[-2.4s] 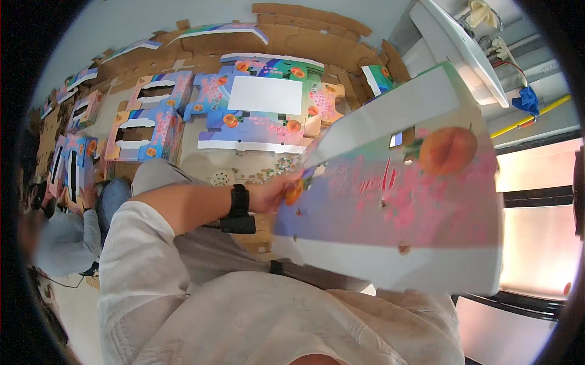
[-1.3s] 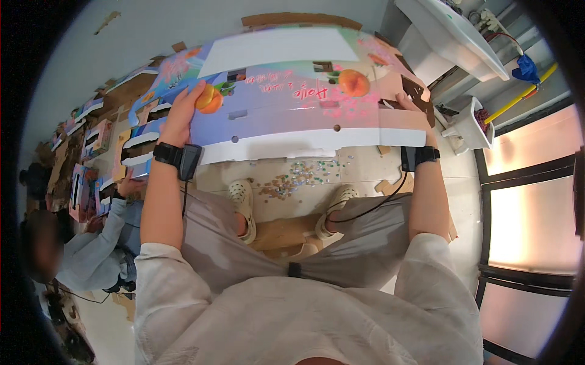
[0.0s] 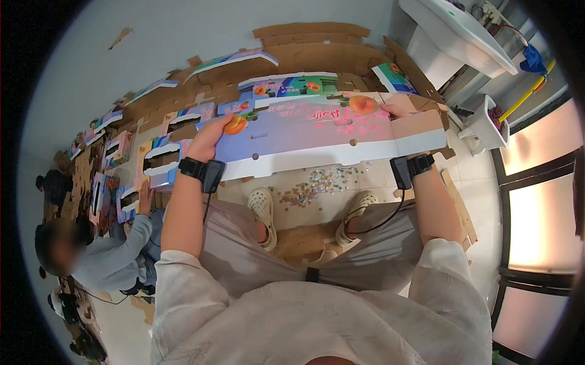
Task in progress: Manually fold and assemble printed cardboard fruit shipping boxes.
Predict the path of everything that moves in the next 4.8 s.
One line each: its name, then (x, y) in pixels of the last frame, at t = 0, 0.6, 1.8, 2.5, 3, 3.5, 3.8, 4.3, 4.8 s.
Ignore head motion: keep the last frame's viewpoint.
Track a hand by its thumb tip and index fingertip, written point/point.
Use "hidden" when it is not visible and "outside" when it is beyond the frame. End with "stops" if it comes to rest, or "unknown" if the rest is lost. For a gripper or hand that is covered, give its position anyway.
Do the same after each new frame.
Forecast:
peach-printed cardboard fruit box: (306, 123) (332, 102) (290, 120) (284, 120) (289, 114) (292, 120) (288, 117) stops
left hand: (230, 113)/(240, 120) (192, 101)/(221, 114) (219, 125)/(218, 127) (231, 136)/(224, 141) (237, 127)/(237, 130) (233, 150)/(227, 149) (254, 177)/(251, 157) (246, 175)/(244, 159) (250, 177)/(250, 159)
right hand: (383, 117)/(378, 107) (419, 111)/(412, 104) (354, 146)/(354, 136) (332, 146)/(330, 146) (342, 145)/(341, 142) (357, 132)/(352, 143) (344, 167)/(339, 147) (344, 169)/(343, 150) (346, 169)/(342, 151)

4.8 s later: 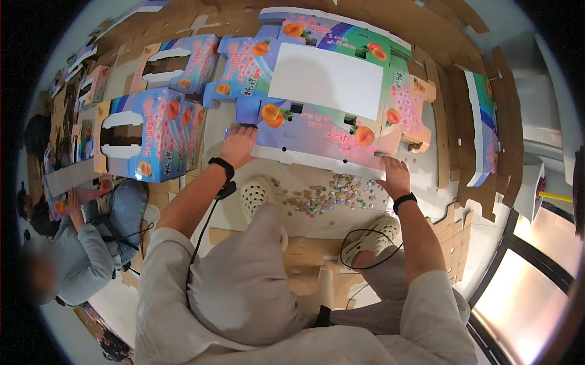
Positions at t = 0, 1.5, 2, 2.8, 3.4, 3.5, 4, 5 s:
peach-printed cardboard fruit box: (324, 89) outside stops
peach-printed cardboard fruit box: (140, 133) (137, 134) (141, 105) (537, 326) (535, 256) (529, 264) (517, 258) (503, 256)
left hand: (250, 158)/(254, 131) (200, 141)/(186, 122) (146, 135)/(125, 114) outside (448, 303)/(446, 314) (440, 308)/(446, 316) (409, 141)/(405, 103) (482, 268)/(396, 30)
right hand: (379, 182)/(384, 158) (374, 170)/(381, 162) (444, 226)/(439, 191) (524, 334)/(557, 245) (513, 308)/(550, 243) (517, 314)/(553, 247) (514, 326)/(562, 268) (525, 303)/(554, 266)

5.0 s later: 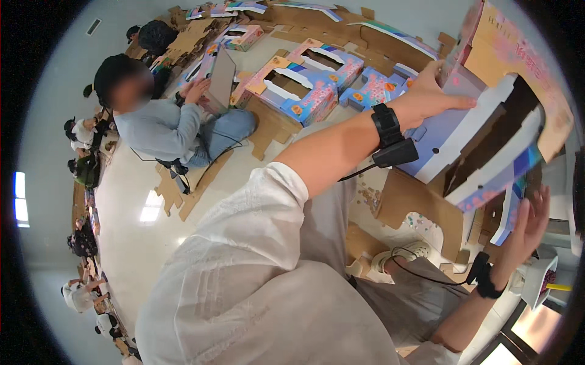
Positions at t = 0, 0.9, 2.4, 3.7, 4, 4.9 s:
peach-printed cardboard fruit box: (484, 119) (491, 131) (494, 143) (491, 140) (492, 140) (511, 184)
left hand: (473, 106)/(456, 74) (480, 106)/(459, 74) (480, 168)/(463, 105) (482, 169)/(459, 102) (482, 169)/(459, 101) (454, 134)/(452, 119)
right hand: (529, 206)/(543, 192) (539, 211)/(548, 197) (487, 175)/(483, 162) (476, 180)/(483, 164) (476, 180)/(484, 163) (543, 214)/(541, 207)

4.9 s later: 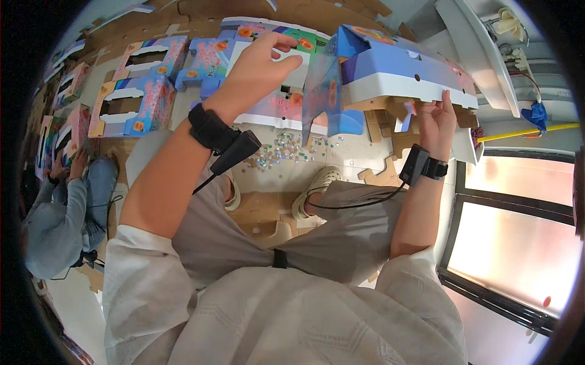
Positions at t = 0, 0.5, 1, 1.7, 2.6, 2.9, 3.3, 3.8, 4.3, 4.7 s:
peach-printed cardboard fruit box: (393, 78) (379, 74) (367, 60) (333, 57) (303, 70) (304, 68) (327, 79) (305, 80) (295, 44) (278, 69)
left hand: (299, 60)/(292, 44) (331, 146)/(323, 148) (314, 47)/(296, 19) (295, 30)/(335, 35) (209, 40)/(220, 40) (182, 40)/(194, 43) (187, 32)/(206, 37) (211, 53)/(209, 36) (186, 36)/(204, 34) (260, 110)/(273, 124)
right hand: (445, 93)/(440, 87) (449, 97)/(442, 90) (445, 95)/(440, 90) (416, 80)/(414, 71) (434, 101)/(408, 89) (455, 114)/(428, 94) (445, 104)/(411, 85) (405, 95)/(386, 86) (379, 83)/(370, 77) (334, 105)/(330, 102)

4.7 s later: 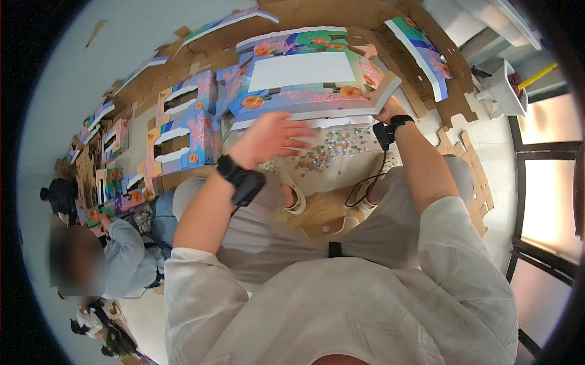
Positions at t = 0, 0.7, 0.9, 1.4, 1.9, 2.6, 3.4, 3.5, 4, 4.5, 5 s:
peach-printed cardboard fruit box: (302, 75) (300, 109) (300, 113) (299, 101) (300, 101) (297, 96) (299, 89) (299, 85) (295, 80) (302, 87) (304, 88)
left hand: (291, 117)/(308, 126) (373, 109)/(381, 117) (377, 113)/(385, 121) (382, 111)/(388, 119) (379, 113)/(387, 118) (379, 114)/(386, 118) (390, 116)/(394, 121) (391, 117)/(395, 125) (394, 118)/(396, 124) (396, 122)/(398, 128) (388, 124)/(394, 129)
right hand: (366, 92)/(362, 90) (360, 129)/(357, 128) (359, 131)/(356, 129) (353, 127)/(351, 126) (350, 130)/(348, 129) (354, 127)/(350, 125) (344, 137)/(341, 135) (343, 132)/(341, 130) (338, 118)/(342, 115) (338, 130)/(336, 131) (337, 139)/(334, 140)

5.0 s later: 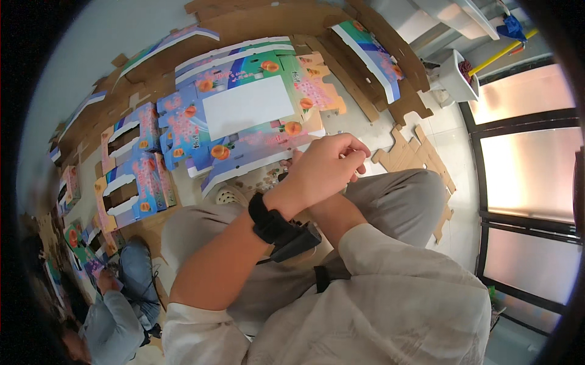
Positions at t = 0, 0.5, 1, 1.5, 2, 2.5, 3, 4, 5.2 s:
peach-printed cardboard fruit box: (250, 109) (245, 106) (246, 107) (242, 103) (242, 104) (237, 99) (236, 94) (234, 96) (239, 100)
left hand: (359, 156)/(364, 157) (356, 154)/(362, 157) (361, 156)/(365, 159) (369, 152)/(366, 156) (369, 151)/(368, 153) (371, 151)/(369, 153) (368, 155)/(368, 158) (373, 156)/(370, 158) (374, 155)/(373, 159)
right hand: (290, 159)/(287, 160) (294, 146)/(290, 147) (297, 143)/(292, 144) (300, 136)/(294, 140) (295, 137)/(289, 138) (296, 135)/(289, 138) (299, 132)/(290, 135) (297, 128)/(290, 130) (292, 136)/(289, 137)

